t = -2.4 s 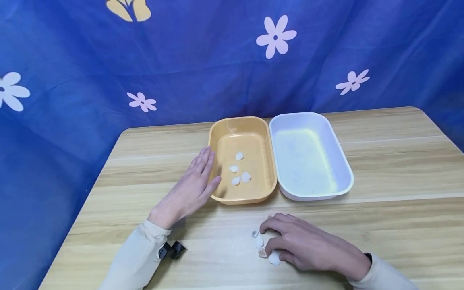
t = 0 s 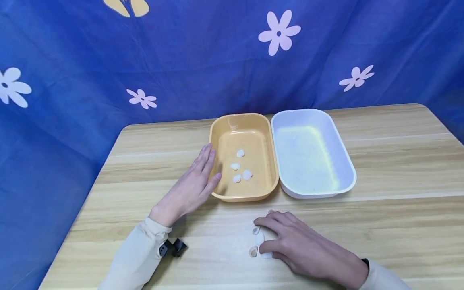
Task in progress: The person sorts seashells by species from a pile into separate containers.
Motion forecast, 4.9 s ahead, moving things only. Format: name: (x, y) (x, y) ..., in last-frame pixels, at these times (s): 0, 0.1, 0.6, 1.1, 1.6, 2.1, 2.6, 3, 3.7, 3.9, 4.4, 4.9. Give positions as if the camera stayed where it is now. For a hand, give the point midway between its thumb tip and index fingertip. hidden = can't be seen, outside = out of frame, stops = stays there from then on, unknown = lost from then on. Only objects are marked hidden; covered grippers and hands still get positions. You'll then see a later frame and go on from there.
large white seashell: (267, 254) (267, 252) (272, 252) (273, 254) (270, 249) (268, 222) (260, 200) (251, 185) (248, 171) (248, 170) (250, 166) (250, 161)
right hand: (253, 255) (255, 254) (260, 257) (260, 258) (259, 252) (255, 223) (250, 202) (240, 188) (238, 173) (238, 172) (238, 168) (239, 163)

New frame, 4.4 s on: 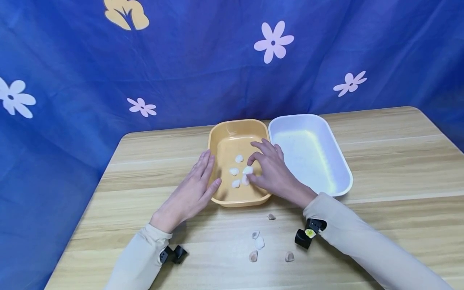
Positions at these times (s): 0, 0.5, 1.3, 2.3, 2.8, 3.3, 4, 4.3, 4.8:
large white seashell: (248, 170) (249, 165) (247, 163) (240, 159) (243, 160) (247, 166) stops
right hand: (237, 172) (237, 167) (235, 165) (228, 160) (231, 162) (235, 162) (246, 223) (249, 239) (246, 244)

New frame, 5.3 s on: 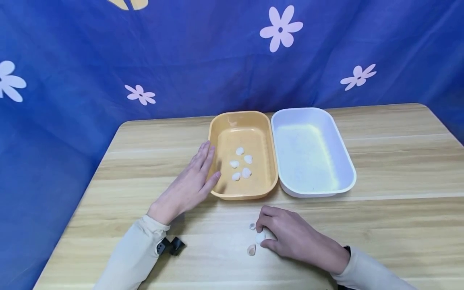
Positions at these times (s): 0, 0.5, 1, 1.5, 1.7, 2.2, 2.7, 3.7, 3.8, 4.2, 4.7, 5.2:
white seashell: (260, 236) (259, 240) (257, 231) (256, 210) (256, 195) (261, 169) (261, 150) (254, 150) (254, 151) (257, 155) stops
right hand: (248, 240) (247, 243) (245, 235) (244, 212) (245, 197) (250, 170) (249, 152) (244, 152) (243, 152) (248, 151) (266, 167) (266, 209)

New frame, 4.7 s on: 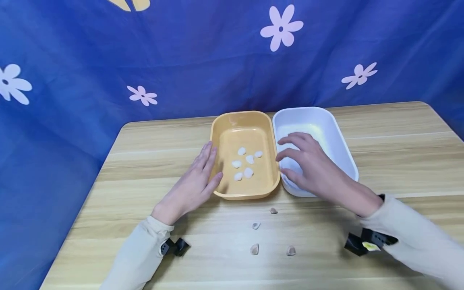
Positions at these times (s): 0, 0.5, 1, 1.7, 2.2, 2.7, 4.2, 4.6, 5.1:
small gray-brown seashell: (273, 211) (273, 211) (273, 211) (276, 216) (275, 220) (281, 203) (298, 160) (286, 165) (286, 165)
right hand: (268, 166) (268, 207) (262, 216) (263, 219) (261, 223) (268, 206) (286, 161) (288, 160) (291, 172)

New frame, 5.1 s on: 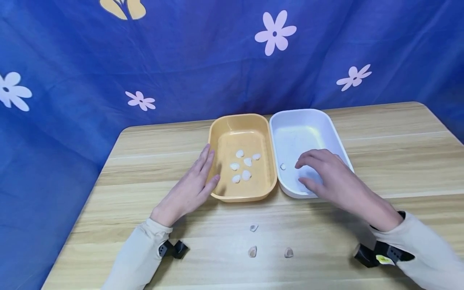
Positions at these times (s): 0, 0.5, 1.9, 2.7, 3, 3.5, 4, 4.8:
small gray-white seashell: (254, 228) (254, 228) (254, 228) (262, 216) (275, 192) (299, 159) (302, 159) (302, 163)
right hand: (287, 173) (270, 194) (239, 232) (248, 217) (261, 193) (286, 160) (291, 160) (291, 162)

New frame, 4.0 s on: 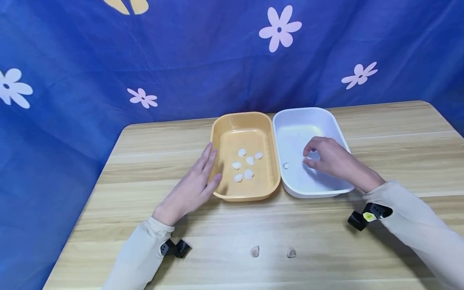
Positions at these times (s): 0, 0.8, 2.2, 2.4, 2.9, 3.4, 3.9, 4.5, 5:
brown seashell: (291, 253) (291, 253) (291, 253) (291, 253) (291, 254) (292, 254) (292, 255) (294, 243) (301, 220)
right hand: (294, 159) (294, 161) (278, 242) (277, 248) (279, 255) (280, 256) (279, 257) (282, 246) (288, 223)

